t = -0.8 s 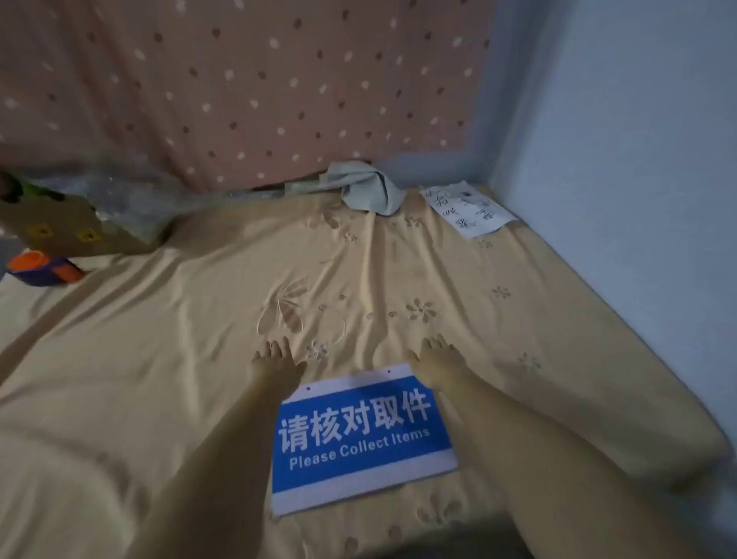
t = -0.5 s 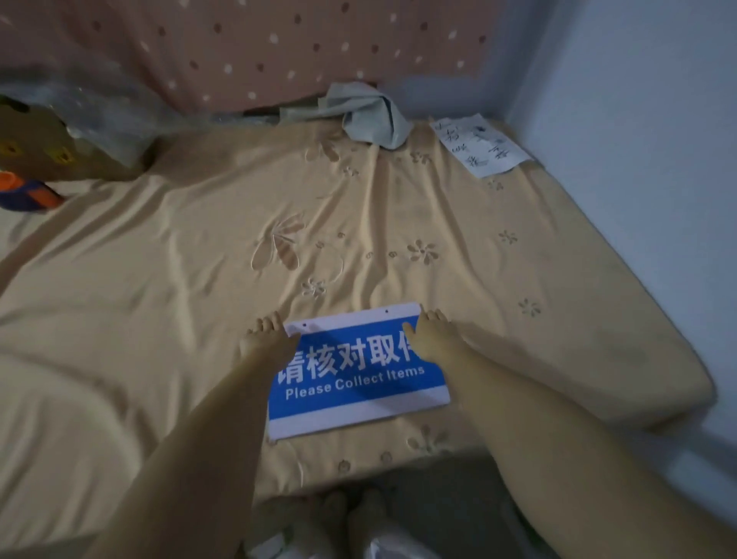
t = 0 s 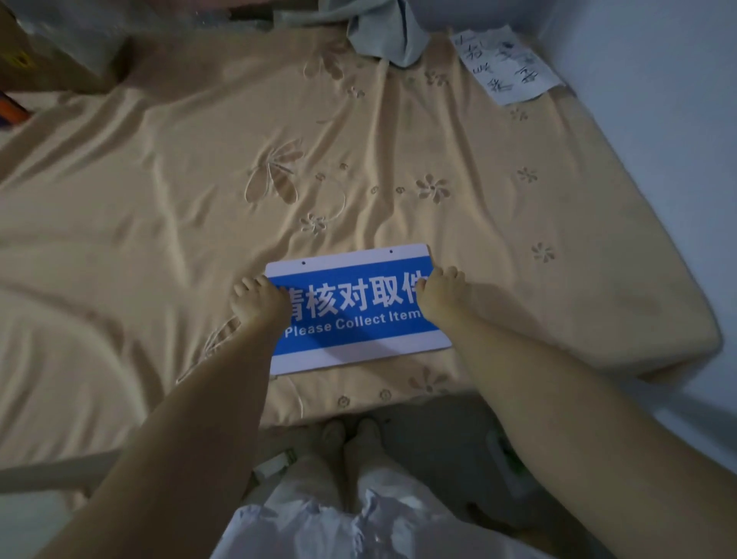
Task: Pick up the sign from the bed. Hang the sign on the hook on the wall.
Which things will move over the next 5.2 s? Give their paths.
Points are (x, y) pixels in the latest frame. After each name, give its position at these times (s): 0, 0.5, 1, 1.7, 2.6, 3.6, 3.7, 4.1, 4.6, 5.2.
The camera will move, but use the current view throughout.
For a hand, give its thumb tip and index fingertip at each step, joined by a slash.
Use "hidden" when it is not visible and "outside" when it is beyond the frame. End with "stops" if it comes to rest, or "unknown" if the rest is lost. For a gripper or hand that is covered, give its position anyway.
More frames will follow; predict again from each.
blue and white sign: (354, 303) (354, 304) (366, 231) outside hidden hidden hidden hidden hidden hidden
left hand: (276, 287)/(252, 283) (269, 291)/(251, 303) (290, 207)/(284, 216) outside unknown
right hand: (423, 276)/(439, 279) (427, 276)/(440, 285) (458, 212)/(455, 222) outside unknown

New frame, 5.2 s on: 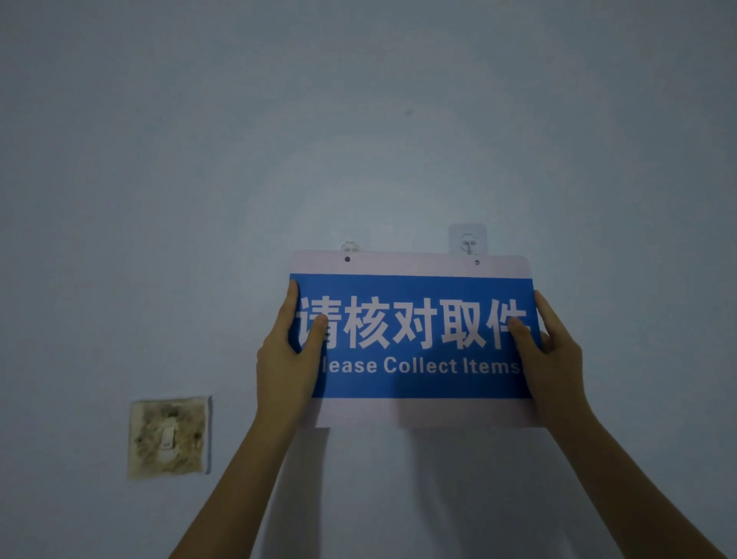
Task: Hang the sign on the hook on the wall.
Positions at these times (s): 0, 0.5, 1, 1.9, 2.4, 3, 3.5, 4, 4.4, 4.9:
left hand: (319, 315)/(289, 275) (320, 306)/(291, 266) (311, 316)/(280, 278) (321, 321)/(291, 279) (331, 329)/(297, 291) (330, 329)/(299, 291) (329, 330)/(298, 293) (330, 350)/(301, 322) (399, 406)/(384, 366) (375, 435)/(361, 390)
right hand: (517, 318)/(535, 286) (518, 305)/(530, 273) (517, 300)/(532, 267) (515, 328)/(527, 297) (527, 305)/(538, 273) (515, 312)/(527, 283) (515, 324)/(529, 301) (504, 339)/(525, 313) (430, 405)/(430, 366) (455, 423)/(460, 382)

